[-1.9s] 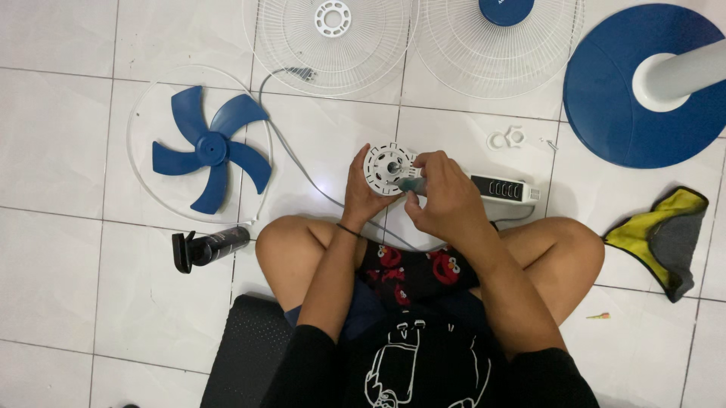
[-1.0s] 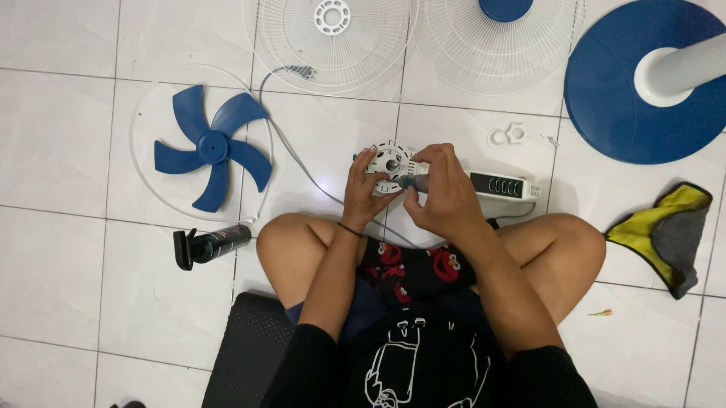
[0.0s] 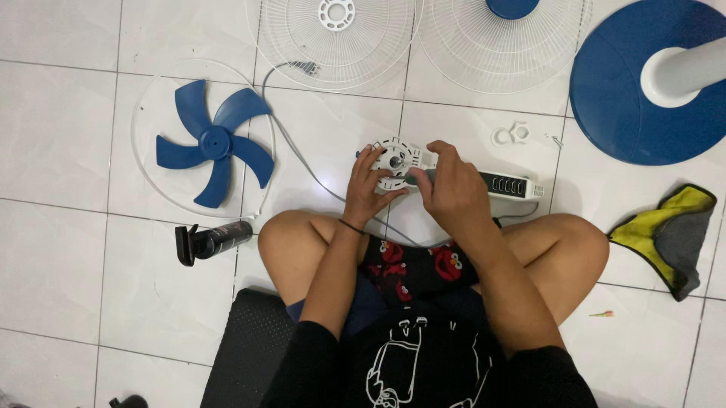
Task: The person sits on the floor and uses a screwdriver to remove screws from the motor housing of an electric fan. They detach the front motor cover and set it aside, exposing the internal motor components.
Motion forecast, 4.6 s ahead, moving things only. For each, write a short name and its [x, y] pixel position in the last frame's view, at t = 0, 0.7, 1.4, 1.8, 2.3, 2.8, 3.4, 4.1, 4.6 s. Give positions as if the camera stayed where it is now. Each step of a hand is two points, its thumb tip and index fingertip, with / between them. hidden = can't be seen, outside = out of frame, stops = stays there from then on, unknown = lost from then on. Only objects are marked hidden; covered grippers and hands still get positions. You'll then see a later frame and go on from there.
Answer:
green-handled screwdriver: [413, 177] [412, 176] [415, 180] [419, 183] [423, 181] [422, 180] [470, 174] [633, 174] [615, 178]
white fan motor with control column: [420, 164] [415, 166] [417, 165] [415, 165] [418, 166] [417, 166] [422, 166] [440, 177] [447, 180]
small metal screw: hidden hidden hidden hidden hidden hidden [416, 169] [565, 148] [556, 152]
right hand: [412, 170]/[431, 145] [415, 176]/[415, 152] [428, 177]/[425, 150] [419, 172]/[429, 155] [410, 173]/[433, 153] [422, 171]/[439, 168] [487, 166]/[501, 166] [656, 172]/[657, 183] [631, 177]/[623, 188]

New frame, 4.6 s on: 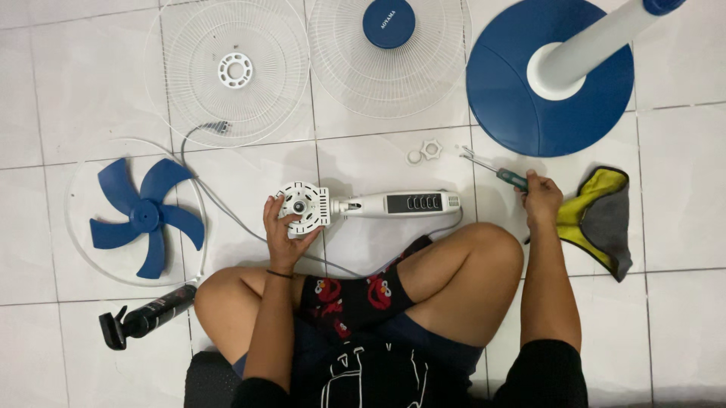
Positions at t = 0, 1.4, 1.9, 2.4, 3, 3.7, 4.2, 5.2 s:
green-handled screwdriver: [507, 176] [518, 193] [518, 193] [518, 193] [490, 180] [439, 186] [398, 213] [288, 243]
white fan motor with control column: [354, 206] [352, 207] [349, 208] [351, 209] [348, 206] [344, 209] [347, 209] [335, 214]
small metal screw: [463, 156] hidden hidden hidden hidden [397, 174] stops
left hand: [319, 226]/[297, 216] [320, 226]/[295, 216] [319, 226]/[295, 217] [320, 227]/[295, 217] [319, 222]/[293, 212] [318, 232]/[270, 195] [324, 238]/[278, 194] [322, 239]/[279, 194]
right hand: [530, 169]/[528, 180] [467, 155]/[466, 153] [463, 156]/[464, 155] [461, 137]/[462, 137] [499, 195]/[508, 180] [466, 196]/[477, 184] [434, 225]/[439, 209] [332, 236]/[343, 224]

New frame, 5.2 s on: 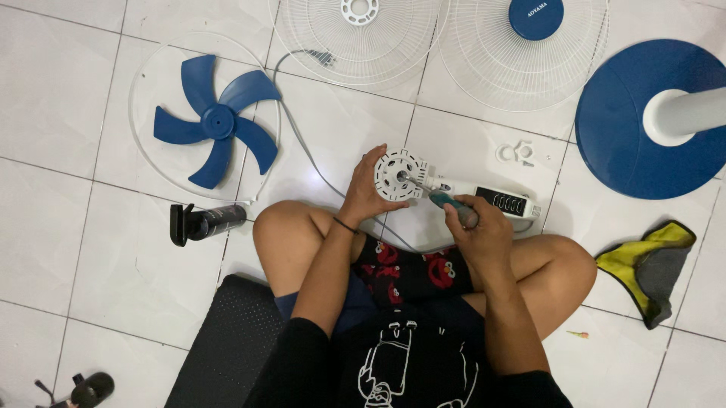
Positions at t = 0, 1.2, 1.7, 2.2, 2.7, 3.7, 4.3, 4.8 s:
green-handled screwdriver: [440, 198] [443, 184] [439, 181] [445, 179] [448, 179] [454, 176] [464, 177] [462, 174]
right hand: [447, 205]/[460, 197] [425, 187]/[461, 207] [436, 176]/[462, 201] [441, 180]/[467, 196] [458, 188]/[446, 178] [437, 178]/[445, 160] [442, 178]/[460, 159] [444, 181]/[463, 159]

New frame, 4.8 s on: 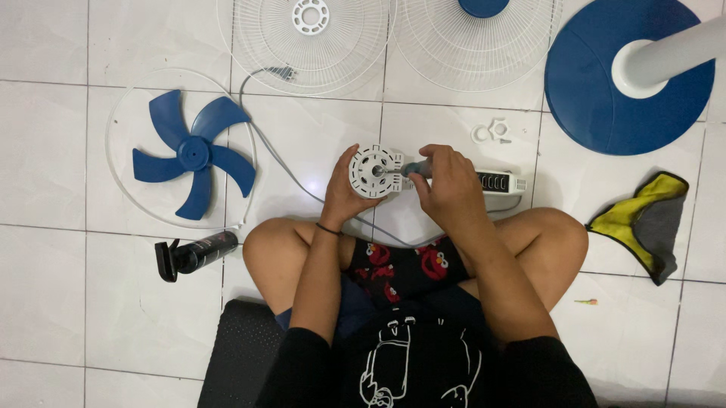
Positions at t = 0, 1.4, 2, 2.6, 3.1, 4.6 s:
right hand: [411, 176]/[423, 151] [397, 171]/[423, 142] [410, 186]/[411, 161] [411, 184]/[414, 162] [405, 173]/[424, 149] [407, 171]/[416, 154]

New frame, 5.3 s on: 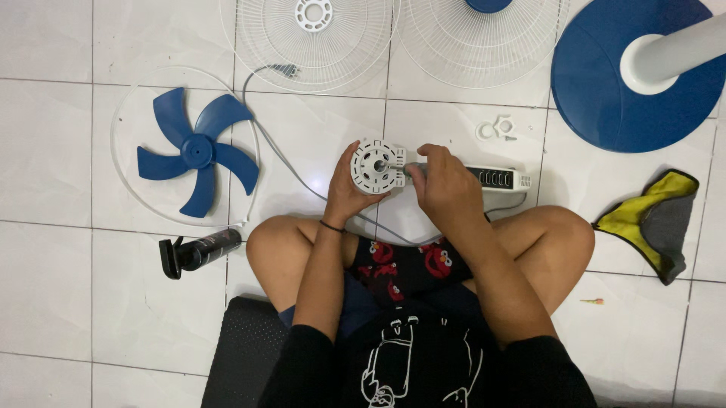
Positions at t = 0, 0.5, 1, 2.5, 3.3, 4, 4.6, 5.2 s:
right hand: [407, 166]/[423, 150] [401, 165]/[422, 142] [406, 173]/[417, 146] [410, 179]/[406, 153] [396, 165]/[434, 133] [393, 184]/[420, 147] [416, 181]/[406, 162] [412, 178]/[410, 148]

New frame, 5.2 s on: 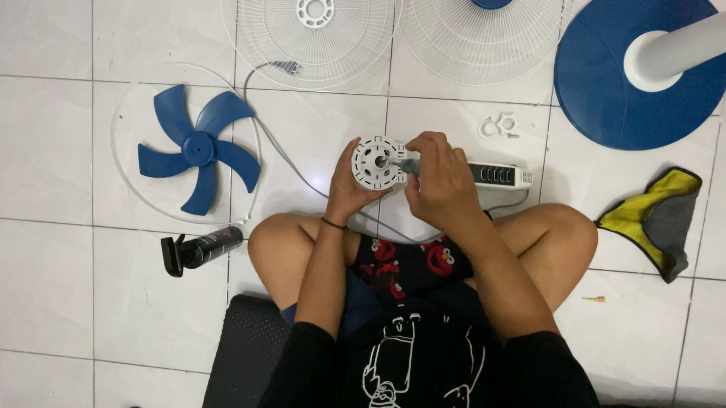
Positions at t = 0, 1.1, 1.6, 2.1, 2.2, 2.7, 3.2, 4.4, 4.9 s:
green-handled screwdriver: [410, 165] [410, 164] [426, 159] [563, 138] [582, 141] [588, 160] [592, 156] [582, 184] [576, 177]
white fan motor with control column: [399, 164] [397, 165] [406, 168] [420, 169] [421, 169] [416, 175] [444, 169] stops
small metal screw: hidden hidden [393, 159] [498, 126] [512, 123] [543, 136] [538, 135] hidden hidden
left hand: [390, 191]/[356, 138] [389, 191]/[354, 139] [388, 193]/[354, 139] [390, 193]/[353, 138] [388, 194]/[348, 138] [388, 202]/[328, 157] [439, 204]/[424, 184] [533, 110]/[532, 107] [542, 98]/[539, 91]
right hand: [414, 175]/[412, 145] [410, 170]/[413, 149] [424, 162]/[440, 143] [588, 137]/[616, 134] [614, 142]/[635, 139] [614, 165]/[618, 166] [625, 159]/[629, 159] [617, 188]/[614, 196] [604, 183]/[606, 190]

